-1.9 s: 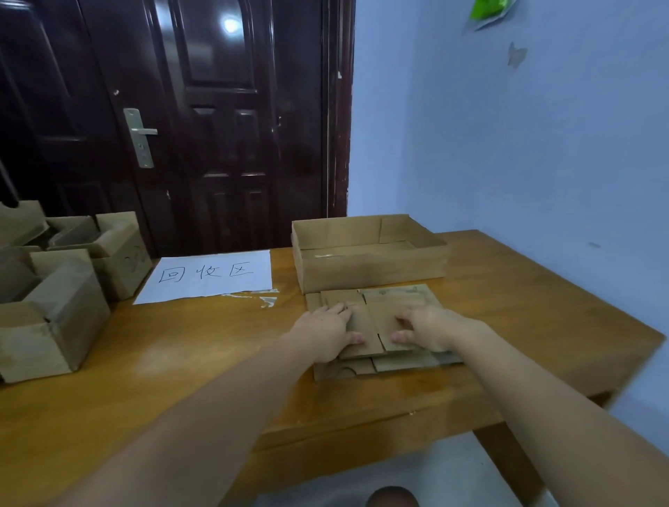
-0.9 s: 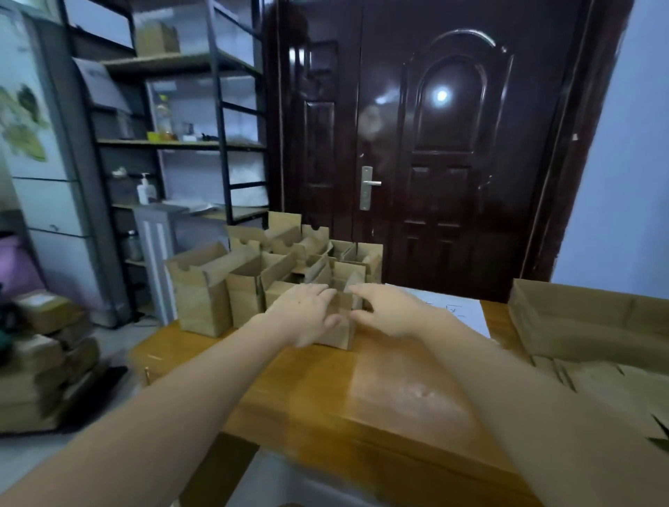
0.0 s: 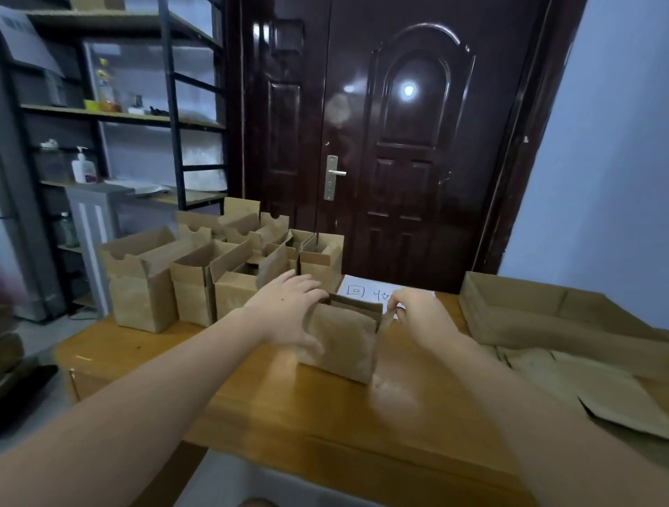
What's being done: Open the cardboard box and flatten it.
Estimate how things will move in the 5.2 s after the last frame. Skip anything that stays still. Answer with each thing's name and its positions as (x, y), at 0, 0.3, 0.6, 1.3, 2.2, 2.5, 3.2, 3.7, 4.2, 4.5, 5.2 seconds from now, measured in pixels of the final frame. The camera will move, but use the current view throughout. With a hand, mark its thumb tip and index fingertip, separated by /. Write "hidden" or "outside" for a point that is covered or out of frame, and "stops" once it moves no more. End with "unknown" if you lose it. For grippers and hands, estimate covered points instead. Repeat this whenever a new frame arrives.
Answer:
small cardboard box: (343, 337) (380, 345) (377, 345) (394, 351) (390, 348) (386, 343) (391, 340) (387, 340) (405, 301) (406, 315) (390, 364)
strip of clear tape: hidden hidden hidden hidden hidden hidden hidden hidden hidden (412, 292) (398, 333)
left hand: (328, 347)/(328, 290) (362, 354)/(361, 274) (367, 373)/(342, 305) (386, 362)/(391, 317) (377, 367)/(376, 334) (367, 344)/(368, 325) (369, 339)/(351, 307) (367, 381)/(347, 316) (385, 327)/(370, 284) (381, 305)/(371, 294) (402, 375)/(393, 323)
right hand: (402, 313)/(390, 314) (452, 328)/(443, 294) (420, 381)/(427, 336) (441, 315)/(427, 319) (425, 337)/(413, 331) (423, 343)/(432, 329) (413, 342)/(438, 317) (409, 386)/(423, 325) (439, 312)/(445, 293) (452, 296)/(445, 309) (417, 319)/(428, 312)

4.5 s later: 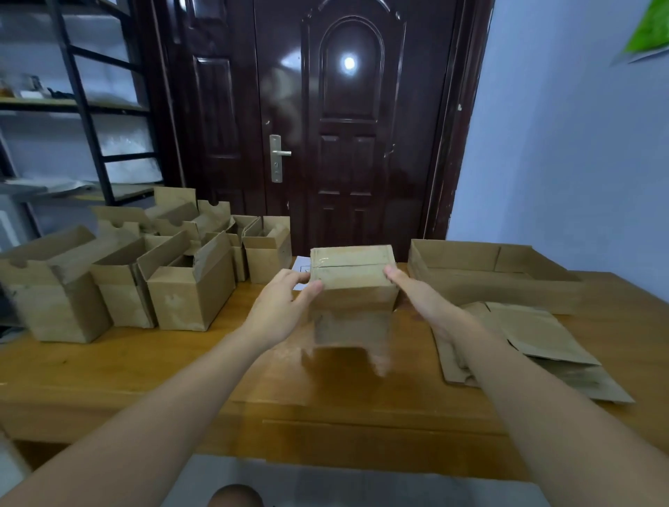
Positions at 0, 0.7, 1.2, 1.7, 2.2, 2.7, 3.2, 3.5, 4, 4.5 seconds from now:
small cardboard box: (352, 287) (342, 335) stops
strip of clear tape: (351, 263) (343, 305) stops
left hand: (319, 280)/(312, 271) (347, 345)/(337, 297) (352, 349)/(340, 297) (349, 348)/(341, 309) (346, 346)/(340, 311) (340, 341)/(339, 331) (338, 339)/(340, 326) (328, 340)/(336, 328) (335, 329)/(339, 323) (339, 310)/(336, 305)
right hand: (387, 262)/(385, 276) (360, 289)/(372, 282) (353, 351)/(351, 311) (355, 346)/(356, 316) (356, 348)/(354, 342) (357, 343)/(352, 328) (358, 336)/(356, 328) (359, 342)/(353, 325) (359, 325)/(356, 318) (358, 311)/(354, 306)

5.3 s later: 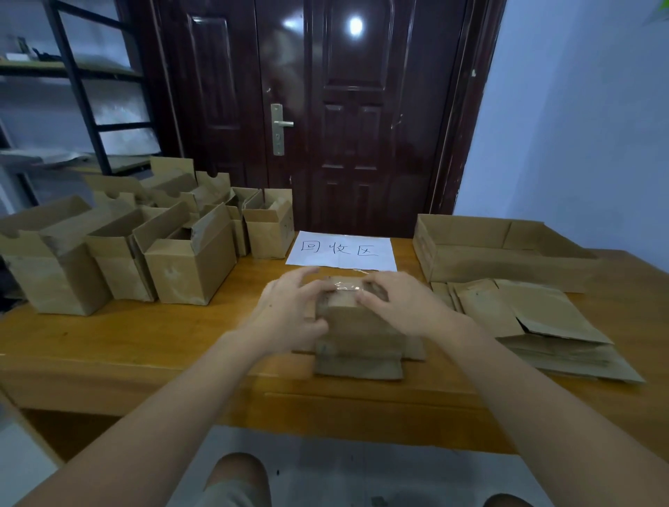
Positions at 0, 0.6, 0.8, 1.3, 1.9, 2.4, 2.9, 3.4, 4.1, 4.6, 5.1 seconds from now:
small cardboard box: (355, 326) (345, 344) (347, 339) (348, 337) (347, 338) (346, 336) (346, 330) (351, 330) (351, 328) (349, 328) (349, 322)
strip of clear tape: (347, 285) (347, 311) (348, 305) (348, 301) (343, 302) (342, 301) (345, 295) (348, 296) (356, 310) (357, 314) (359, 325)
left hand: (330, 316)/(336, 279) (341, 280)/(340, 267) (338, 272)/(340, 260) (341, 266)/(341, 266) (336, 271)/(333, 279) (341, 279)/(332, 285) (345, 288)/(340, 292) (354, 299)/(351, 292) (355, 312)/(349, 310) (345, 314)/(346, 315) (351, 324)/(347, 323)
right hand: (359, 291)/(363, 279) (349, 274)/(355, 269) (350, 270)/(348, 272) (356, 269)/(350, 263) (345, 277)/(344, 262) (346, 280)/(345, 267) (351, 277)/(349, 282) (355, 290)/(352, 286) (361, 312)/(356, 306) (365, 315)/(361, 310) (359, 332)/(355, 317)

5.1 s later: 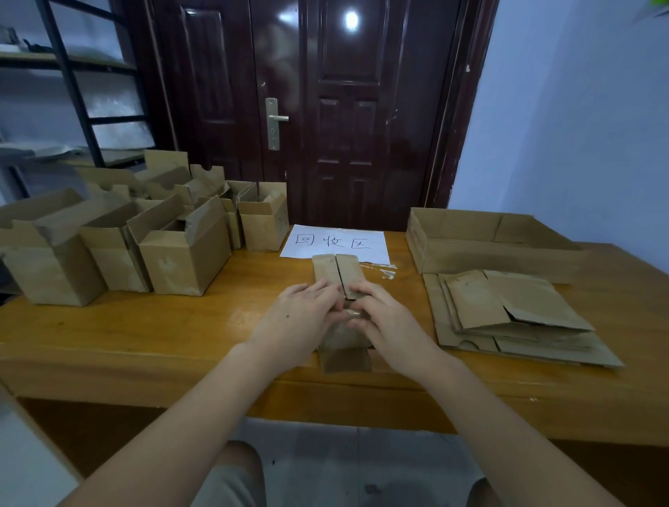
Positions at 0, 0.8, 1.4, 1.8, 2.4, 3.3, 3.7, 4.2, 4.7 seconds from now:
small cardboard box: (341, 312) (342, 317) (342, 317) (342, 317) (342, 317) (345, 307) (347, 309) (354, 316) (350, 319)
strip of clear tape: (350, 313) (356, 258) (420, 228) (444, 223) hidden hidden hidden hidden hidden
left hand: (342, 312)/(339, 312) (359, 262)/(348, 266) (409, 243)/(399, 222) (410, 248)/(396, 235) (337, 242)/(333, 230) (319, 284)/(309, 256) (331, 311)/(338, 267) (341, 289)/(342, 262) (325, 301)/(306, 261)
right hand: (350, 320)/(346, 306) (370, 273)/(360, 252) (426, 231)/(425, 229) (454, 230)/(450, 218) (362, 241)/(357, 226) (389, 264)/(380, 258) (345, 274)/(347, 279) (341, 271)/(337, 274) (345, 282)/(342, 269)

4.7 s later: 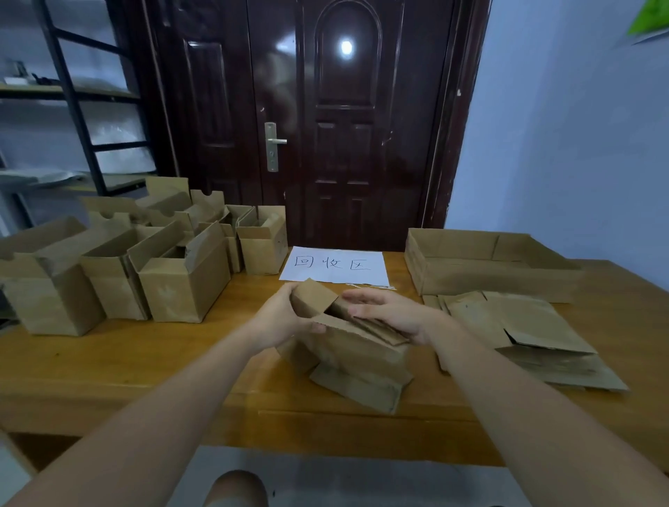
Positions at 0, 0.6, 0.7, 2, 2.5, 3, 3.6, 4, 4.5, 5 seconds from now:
small cardboard box: (350, 345) (347, 303) (350, 305) (357, 347) (371, 329) (510, 303) (509, 330) (509, 330) (505, 331) (498, 313)
left hand: (325, 328)/(305, 286) (324, 293)/(309, 267) (324, 321)/(312, 270) (318, 368)/(325, 314) (336, 350)/(337, 302) (477, 323)/(461, 272) (481, 344)/(470, 301) (502, 356)/(496, 315) (496, 335)/(491, 313) (445, 318)/(434, 292)
right hand: (345, 308)/(341, 294) (388, 299)/(406, 263) (389, 298)/(410, 259) (388, 376)/(390, 322) (411, 354)/(407, 306) (533, 305)/(544, 263) (531, 339)/(538, 320) (513, 343)/(531, 317) (511, 339)/(530, 317) (467, 313)/(462, 291)

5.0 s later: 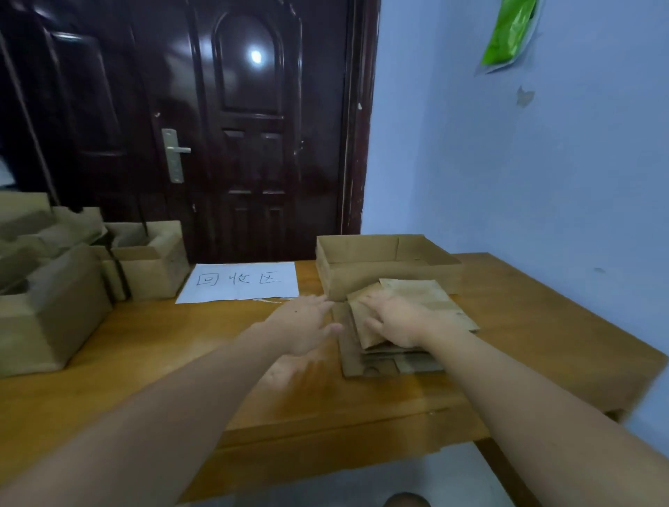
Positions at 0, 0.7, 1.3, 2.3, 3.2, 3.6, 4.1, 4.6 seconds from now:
medium cardboard box: (48, 307) (48, 307) (64, 314) (227, 308) (245, 325) (243, 325) (243, 321) (242, 317)
left hand: (343, 323)/(334, 299) (52, 325)/(41, 289) (30, 326)/(19, 298) (228, 341)/(216, 315) (175, 351)/(177, 294) (182, 321)/(207, 280) (178, 341)/(166, 303) (185, 361)/(177, 310)
right hand: (363, 316)/(360, 294) (66, 327)/(60, 289) (71, 304)/(63, 292) (222, 343)/(263, 278) (271, 337)/(277, 270) (277, 326)/(256, 292) (276, 320)/(293, 271) (272, 349)/(296, 296)

